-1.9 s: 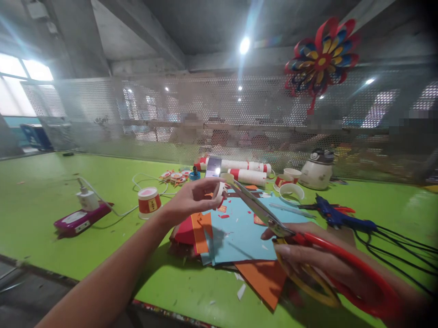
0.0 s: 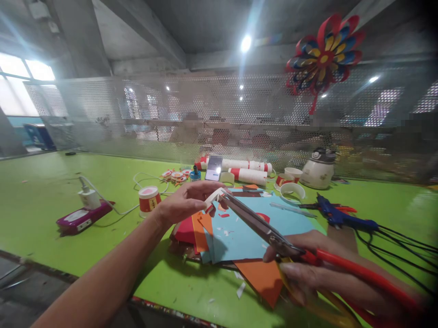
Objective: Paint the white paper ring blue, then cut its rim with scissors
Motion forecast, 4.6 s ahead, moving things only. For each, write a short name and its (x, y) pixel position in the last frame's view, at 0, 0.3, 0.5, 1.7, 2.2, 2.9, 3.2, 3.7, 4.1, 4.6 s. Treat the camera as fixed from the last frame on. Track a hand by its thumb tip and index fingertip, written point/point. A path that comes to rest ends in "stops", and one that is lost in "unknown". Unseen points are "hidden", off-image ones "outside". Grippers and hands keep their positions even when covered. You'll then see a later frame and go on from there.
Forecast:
left hand: (209, 207)/(226, 189) (209, 209)/(226, 189) (208, 208)/(225, 189) (205, 212)/(222, 190) (206, 210)/(222, 189) (205, 203)/(219, 180) (206, 206)/(222, 186) (206, 209)/(224, 187) stops
right hand: (287, 266)/(280, 272) (282, 266)/(271, 266) (276, 266)/(267, 267) (266, 266)/(276, 278) (264, 258)/(271, 273) (268, 259)/(263, 258) (273, 263)/(261, 255) (277, 259)/(266, 251) (275, 256)/(265, 250) (266, 255)/(259, 253)

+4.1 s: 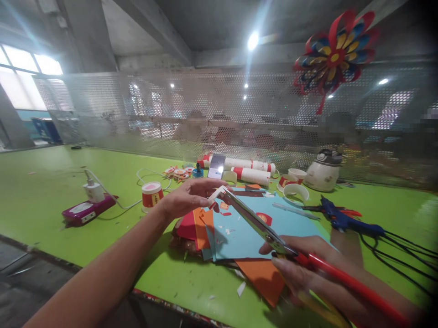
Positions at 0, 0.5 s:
right hand: (278, 256)/(267, 250) (269, 255)/(262, 253)

